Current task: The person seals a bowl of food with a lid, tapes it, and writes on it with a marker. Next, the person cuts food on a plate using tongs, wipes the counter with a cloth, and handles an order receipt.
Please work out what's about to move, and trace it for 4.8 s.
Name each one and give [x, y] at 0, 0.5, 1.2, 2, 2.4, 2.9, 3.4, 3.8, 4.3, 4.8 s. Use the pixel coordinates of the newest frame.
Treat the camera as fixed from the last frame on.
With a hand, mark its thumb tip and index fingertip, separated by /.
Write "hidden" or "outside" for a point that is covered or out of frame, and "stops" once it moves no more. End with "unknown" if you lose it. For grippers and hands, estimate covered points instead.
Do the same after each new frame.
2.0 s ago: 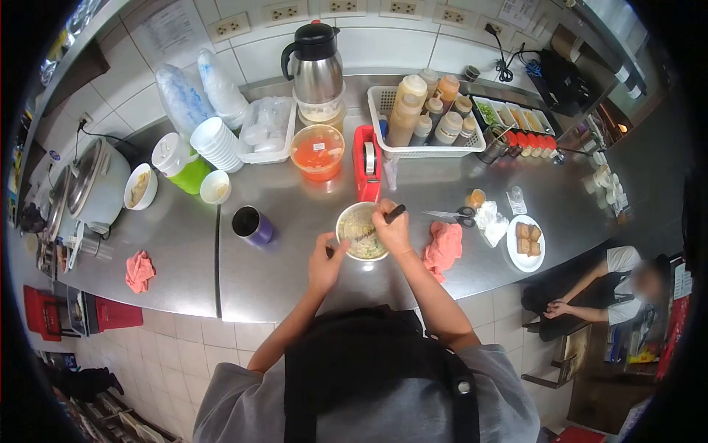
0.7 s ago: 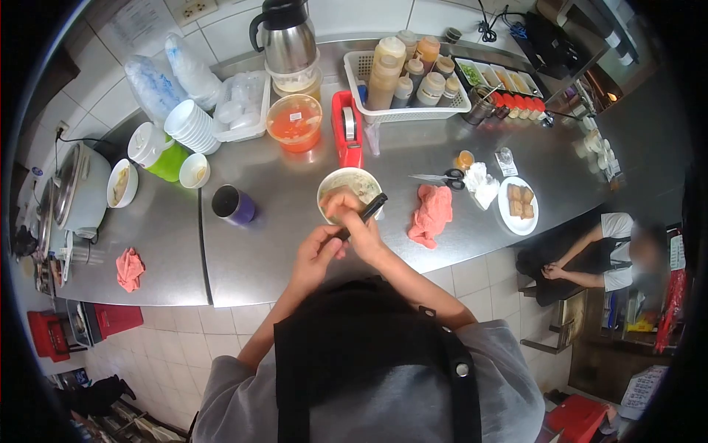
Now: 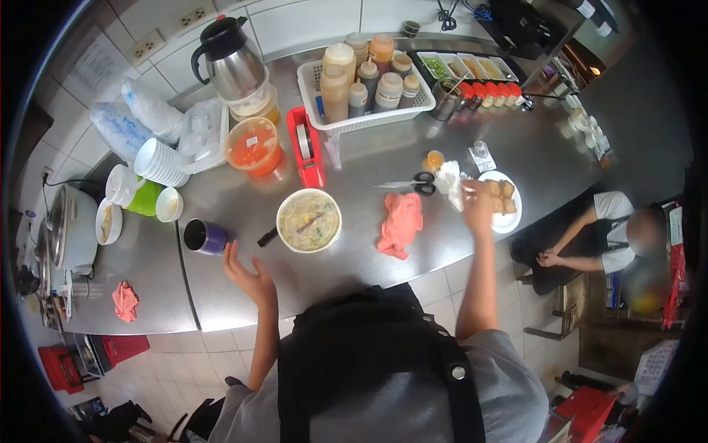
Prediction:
white plate: [498, 203] [494, 203] [518, 197] [525, 195] [515, 188] [517, 183] [514, 185] [517, 185] stops
pink cloth: [400, 224] [400, 224] [400, 224] [400, 224] [400, 224] [416, 219] [483, 221] [483, 221] [501, 216] [492, 216]
clear plastic wrapper: [333, 150] [333, 150] [401, 195] [458, 172] [474, 175] hidden hidden hidden hidden hidden
fried square cake: [496, 205] [491, 207] [516, 201] [523, 199] [513, 193] [519, 190] [514, 192] [516, 190] [520, 189] [521, 188]
fried square cake: [492, 188] [487, 191] [511, 186] [516, 185] [504, 179] stops
fried square cake: [507, 189] [504, 190] [526, 185] [532, 184] [519, 174] [513, 167] stops
fried square cake: [509, 206] [506, 207] [529, 201] [535, 199] [526, 189] [527, 177] [525, 183] [527, 182] stops
left hand: [251, 256]/[240, 245] [377, 175]/[369, 166] [407, 214]/[400, 213] [460, 186]/[458, 179] [492, 190]/[491, 182] [421, 243]/[415, 245] [486, 209]/[476, 207] [509, 219]/[508, 221] [525, 209]/[523, 205] [513, 198]/[512, 190]
right hand: [464, 190]/[464, 184] [520, 216]/[519, 213] [541, 206]/[546, 198] [540, 197]/[544, 191] [533, 191]/[532, 186] [531, 171]/[525, 166] stops

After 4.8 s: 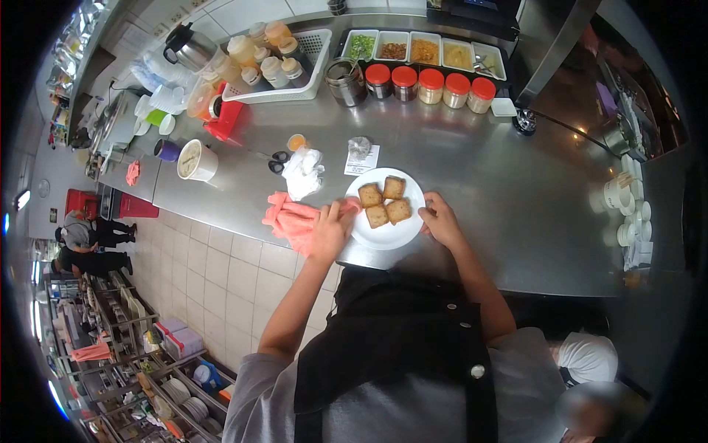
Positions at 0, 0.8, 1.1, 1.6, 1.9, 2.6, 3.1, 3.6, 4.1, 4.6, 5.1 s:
white plate: [385, 208] [379, 202] [380, 202] [381, 202] [380, 204] [377, 202] [373, 206] [369, 196] stops
pink cloth: [297, 219] [305, 231] [317, 238] [321, 239] [316, 239] [321, 242] [322, 242] [325, 242] [310, 233] [313, 234] [422, 232]
fried square cake: [377, 216] [370, 205] [370, 205] [371, 205] [368, 206] [365, 203] [362, 198] [365, 184] stops
fried square cake: [371, 195] [371, 183] [370, 184] [372, 183] [372, 184] [372, 181] [382, 186] stops
fried square cake: [394, 187] [395, 185] [395, 185] [395, 185] [396, 188] [396, 189] [393, 209] [380, 213] stops
fried square cake: [398, 210] [391, 208] [391, 208] [392, 209] [390, 211] [387, 211] [373, 219] [359, 205] stops
left hand: [350, 220]/[355, 210] [357, 239]/[358, 229] [374, 241]/[376, 230] [374, 239]/[373, 226] [362, 236]/[360, 223] [369, 244]/[371, 228] [363, 264]/[367, 247] [347, 251]/[338, 238] [329, 247]/[325, 233] [326, 253]/[326, 238] [417, 256]/[436, 245]
right hand: [421, 209]/[421, 201] [412, 216]/[416, 211] [412, 215]/[415, 211] [412, 216]/[417, 211] [408, 219]/[416, 214] [413, 199]/[418, 191] [418, 209]/[423, 206] [403, 211]/[409, 202] [475, 60]/[482, 65] [486, 46]/[486, 57] [528, 88]/[520, 86]

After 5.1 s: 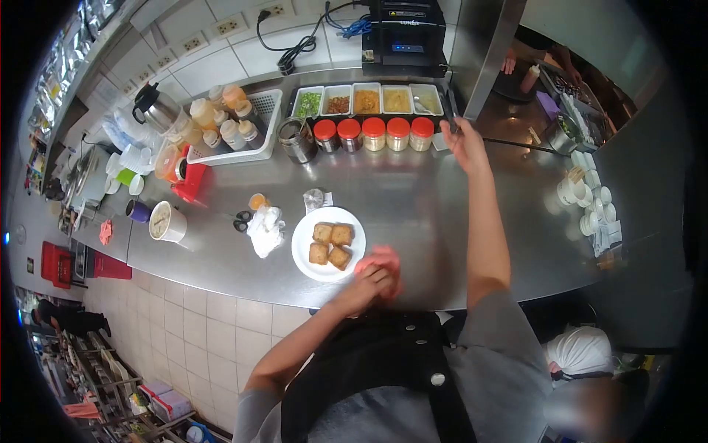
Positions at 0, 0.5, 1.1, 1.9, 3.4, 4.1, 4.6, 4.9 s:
pink cloth: [379, 269] [386, 238] [412, 208] stops
metal tongs: [451, 111] [408, 233] [426, 211] [365, 233] [364, 264] [359, 259] [338, 219] [332, 225]
left hand: [380, 292]/[395, 279] [297, 286]/[299, 274] [220, 281]/[219, 294] [221, 281]/[219, 295] [310, 271]/[303, 272] [309, 265]/[304, 268] [309, 271]/[305, 274] [262, 283]/[249, 282]
right hand: [460, 118]/[453, 118] [419, 240]/[417, 222] [428, 222]/[433, 203] [377, 246]/[374, 229] [375, 279]/[376, 261] [371, 275]/[371, 258] [343, 227]/[345, 218] [337, 229]/[340, 224]

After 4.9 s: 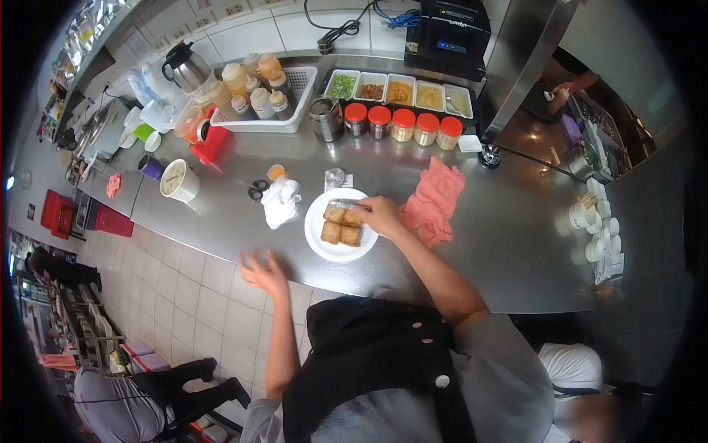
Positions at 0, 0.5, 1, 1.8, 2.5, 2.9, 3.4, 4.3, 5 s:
metal tongs: [351, 205] [390, 235] [383, 212] [378, 209] [374, 214] [373, 219] [365, 225] [374, 223] [376, 233]
left hand: [270, 253]/[256, 251] [239, 245]/[224, 252] stops
right hand: [356, 209]/[358, 206] [400, 241]/[401, 232] [387, 221]/[394, 214] [384, 216]/[386, 210] [384, 228]/[384, 209] [384, 234]/[386, 214] [366, 234]/[374, 213] [388, 236]/[388, 217] [387, 240]/[388, 236]

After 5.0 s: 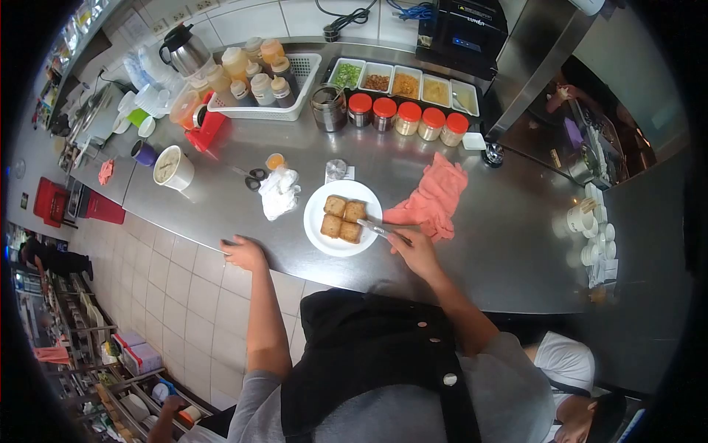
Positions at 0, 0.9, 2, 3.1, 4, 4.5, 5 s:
pink cloth: [435, 197] [435, 197] [435, 197] [447, 197] [421, 196] [424, 199] [418, 205]
metal tongs: [379, 229] [368, 255] [378, 212] hidden hidden hidden hidden
fried square cake: [335, 206] [335, 206] [335, 206] [332, 213] [330, 219] stops
fried square cake: [331, 226] [331, 226] [331, 226] [332, 234] [334, 239] [334, 239] [343, 234]
left hand: [235, 236]/[221, 242] [235, 235]/[220, 241] [235, 236]/[221, 241] [319, 246]/[308, 245] [321, 251]/[313, 249] [326, 253]/[316, 251] [309, 238]/[306, 241]
right hand: [390, 237]/[391, 232] [380, 261]/[379, 252] [387, 223]/[385, 208] [474, 200]/[472, 197] [372, 216]/[371, 214] [381, 232]/[378, 231] [383, 224]/[381, 220]

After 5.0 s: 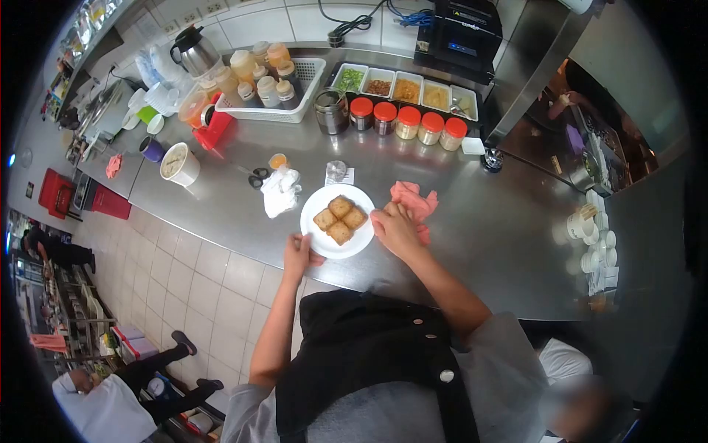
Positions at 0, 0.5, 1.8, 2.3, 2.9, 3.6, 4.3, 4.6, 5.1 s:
white plate: [337, 220] [339, 220] [345, 220] [351, 217] [355, 213] [359, 206] [409, 218] [419, 218] [442, 215]
pink cloth: [414, 206] [408, 213] [407, 203] [405, 213] [409, 213] [379, 280] [336, 255] [353, 251] [353, 251]
fried square cake: [325, 219] [326, 222] [333, 218] [340, 223] [355, 223] [361, 215] [402, 230] [414, 233] [441, 230]
fried square cake: [341, 206] [337, 206] [341, 201] [338, 204] [339, 214] [344, 211] [397, 212] [407, 215] [430, 214]
fried square cake: [354, 218] [353, 213] [358, 210] [358, 202] [351, 197] [352, 193] [417, 206] [424, 205] [445, 202]
fried square cake: [340, 233] [343, 231] [349, 228] [362, 222] [368, 208] [370, 198] [420, 225] [430, 224] [455, 219]
paper order receipt: [341, 178] [341, 178] [341, 178] [341, 178] [341, 178] [341, 178] [341, 178] [341, 178] [367, 193]
clear glass paperweight: [336, 171] [336, 171] [336, 171] [336, 171] [336, 171] [336, 171] [336, 171] [336, 171] [361, 180]
left hand: [307, 236]/[304, 238] [316, 238]/[313, 241] [334, 245]/[330, 250] [334, 238]/[328, 240] [329, 228]/[324, 230] [359, 276]/[359, 270] [289, 233]/[283, 228] [331, 214]/[326, 214] [355, 221]/[360, 211]
right hand: [379, 223]/[377, 219] [368, 241]/[366, 235] [389, 220]/[385, 217] [393, 236]/[392, 233] [379, 237]/[378, 234] [379, 249]/[377, 245] [440, 209]/[440, 197] [444, 236]/[451, 227] [469, 228]/[475, 217]

